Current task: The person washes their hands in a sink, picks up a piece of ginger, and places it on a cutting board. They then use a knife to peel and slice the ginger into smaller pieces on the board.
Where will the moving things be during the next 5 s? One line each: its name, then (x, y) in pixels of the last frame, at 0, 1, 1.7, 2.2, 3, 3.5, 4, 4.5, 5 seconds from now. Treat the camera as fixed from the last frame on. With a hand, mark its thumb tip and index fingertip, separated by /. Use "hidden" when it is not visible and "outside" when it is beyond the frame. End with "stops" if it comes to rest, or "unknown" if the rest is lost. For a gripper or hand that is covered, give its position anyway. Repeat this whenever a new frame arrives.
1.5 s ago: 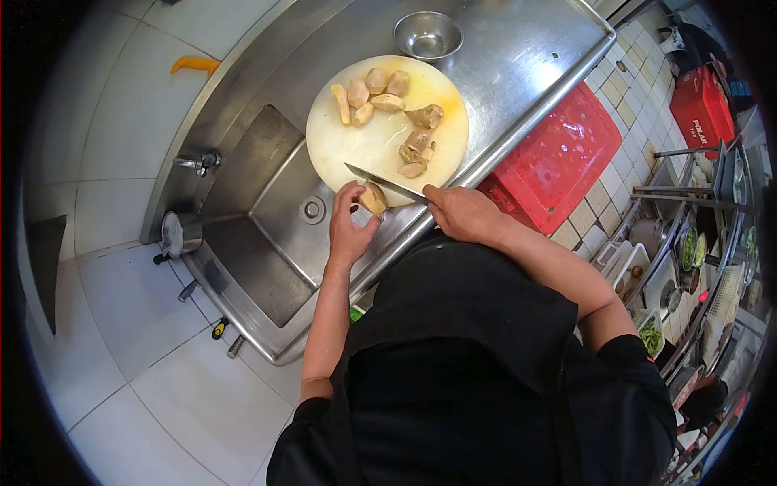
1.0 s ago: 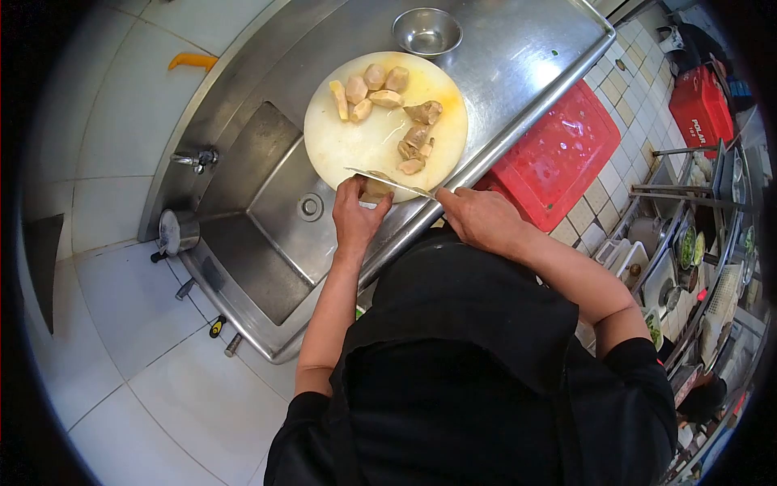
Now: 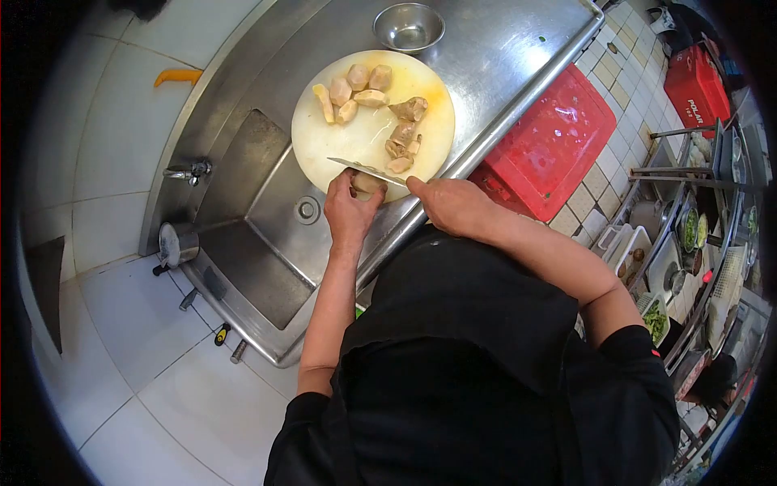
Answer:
steel cleaver: (369, 170) (371, 188) (361, 170) (375, 176) (357, 179) (371, 168) (375, 184) (368, 184) (374, 177)
plump ginger piece: (365, 182) (363, 199) (367, 187) (367, 195) stops
left hand: (383, 188)/(357, 174) (378, 199)/(355, 182) (376, 200)/(353, 179) (374, 210)/(357, 186) (375, 208)/(358, 184) (373, 206)/(354, 188) (371, 197)/(352, 181) (371, 197)/(353, 186) (368, 210)/(353, 192)

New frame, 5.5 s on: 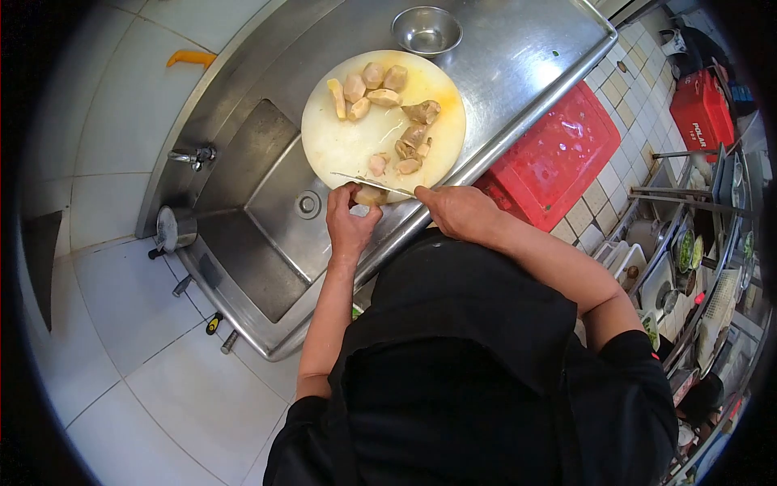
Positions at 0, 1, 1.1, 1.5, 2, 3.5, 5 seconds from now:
steel cleaver: (374, 183) (376, 184) (377, 184) (378, 179) (375, 173) (433, 184) (491, 158)
plump ginger piece: (369, 196) (361, 194) (362, 194) (366, 193) (366, 200) (324, 118) (324, 118)
small knobby ginger piece: (415, 135) (415, 135) (415, 135) (415, 135) (415, 135) (415, 135) (346, 131)
pile of ginger peelings: (408, 158) (408, 158) (408, 158) (408, 158) (408, 158) (408, 159) (391, 163)
left hand: (375, 206)/(360, 186) (377, 199)/(353, 186) (377, 198)/(354, 186) (379, 199)/(356, 187) (374, 214)/(359, 195) (439, 163)/(404, 125) (355, 139)/(342, 122)
right hand: (437, 210)/(430, 197) (440, 209)/(430, 197) (440, 210)/(430, 197) (436, 202)/(428, 193) (430, 199)/(426, 188) (468, 207)/(468, 191) (530, 186)/(527, 181)

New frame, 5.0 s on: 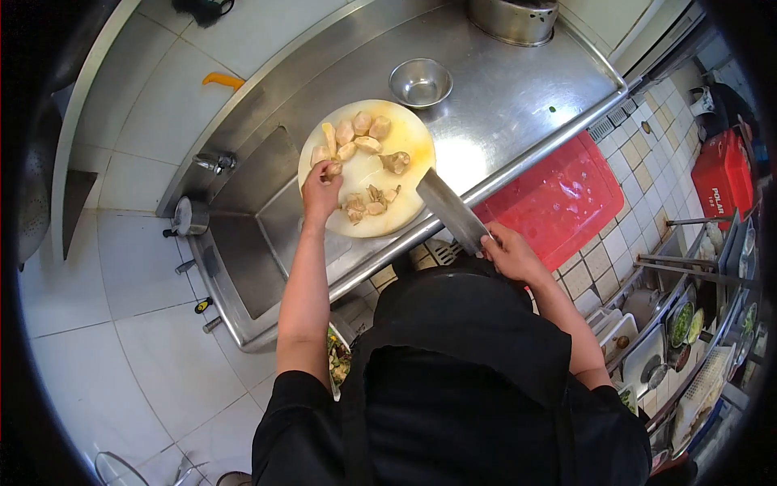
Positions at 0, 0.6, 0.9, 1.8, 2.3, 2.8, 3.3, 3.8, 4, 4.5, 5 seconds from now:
steel cleaver: (450, 210) (417, 210) (401, 217) (294, 352) (382, 212) (413, 232) (396, 230) (370, 215) (370, 215) (372, 200) (378, 220)
small knobby ginger piece: (333, 169) (346, 177) (346, 177) (346, 177) (346, 177) (360, 208) (365, 213) (365, 218) (360, 225) (368, 219) (365, 219)
left hand: (340, 177)/(333, 160) (387, 195)/(351, 184) (393, 197)/(378, 181) (277, 362)/(268, 366) (292, 249)/(286, 244) (367, 214)/(366, 196) (374, 220)/(366, 206) (377, 225)/(365, 213) stops
right hand: (484, 242)/(485, 236) (436, 241)/(435, 241) (411, 244)/(412, 245) (321, 342)/(325, 335) (413, 240)/(411, 237) (433, 276)/(440, 270) (427, 273)/(431, 264) (420, 254)/(419, 241) (419, 256)/(415, 243) (412, 236)/(412, 227) (425, 260)/(426, 248)

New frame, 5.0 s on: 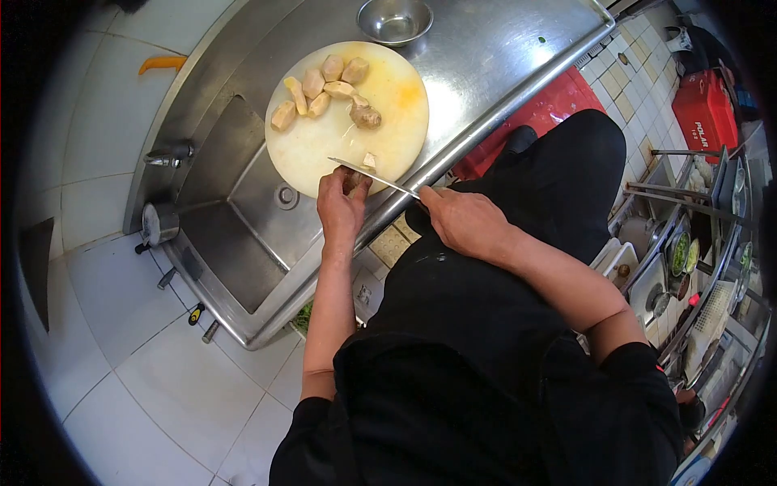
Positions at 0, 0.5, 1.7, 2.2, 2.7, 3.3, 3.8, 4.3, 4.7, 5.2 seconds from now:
steel cleaver: (374, 177) (361, 171) (355, 165) (365, 178) (352, 167) (351, 172) (351, 176) (355, 164) (361, 181) (358, 179)
left hand: (369, 183)/(352, 171) (371, 185)/(356, 175) (361, 188)/(351, 173) (366, 184)/(352, 172) (366, 182)/(353, 172) (357, 188)/(348, 178) (359, 188)/(350, 176) (355, 195)/(345, 182) (359, 193)/(347, 177) (360, 192)/(346, 176)
right hand: (437, 215)/(435, 201) (424, 206)/(419, 194) (413, 196)/(413, 187) (430, 213)/(426, 197) (419, 198)/(409, 185) (417, 199)/(413, 186) (418, 206)/(409, 191) (413, 194)/(408, 181) (428, 209)/(423, 197) (423, 210)/(415, 194)

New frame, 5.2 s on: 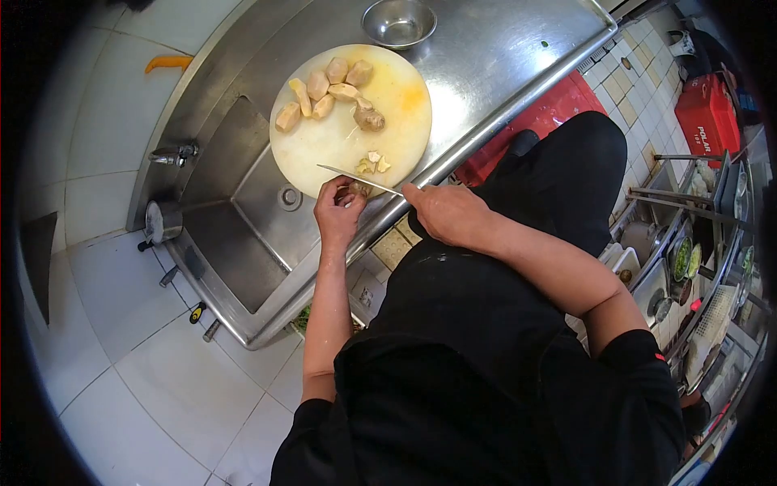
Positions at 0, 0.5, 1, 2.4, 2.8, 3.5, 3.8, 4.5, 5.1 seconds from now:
steel cleaver: (361, 180) (358, 167) (362, 185) (379, 171) (368, 187) (370, 175) (373, 176) (361, 177) (368, 174)
right hand: (424, 212)/(417, 195) (409, 193)/(407, 181) (430, 213)/(424, 198) (421, 194)/(419, 183) (435, 213)/(427, 200) (423, 192)/(417, 185) (430, 202)/(424, 190) (417, 200)/(414, 190) (424, 200)/(423, 191)

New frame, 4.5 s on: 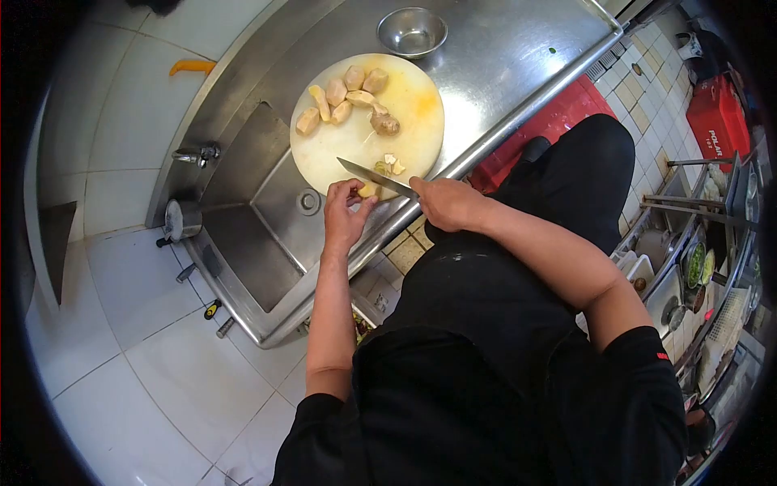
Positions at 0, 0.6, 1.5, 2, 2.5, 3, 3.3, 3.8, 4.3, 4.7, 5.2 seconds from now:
steel cleaver: (376, 179) (383, 176) (385, 193) (373, 182) (386, 171) (388, 186) (387, 187) (389, 172) (393, 183) (385, 191) (371, 183)
right hand: (430, 201)/(427, 192) (436, 200)/(436, 193) (451, 218)/(442, 206) (437, 207)/(430, 195) (432, 194)/(428, 184) (451, 216)/(447, 203) (448, 216)/(445, 201) (427, 194)/(424, 182) (450, 211)/(447, 200) (448, 216)/(447, 205) (431, 204)/(424, 194)

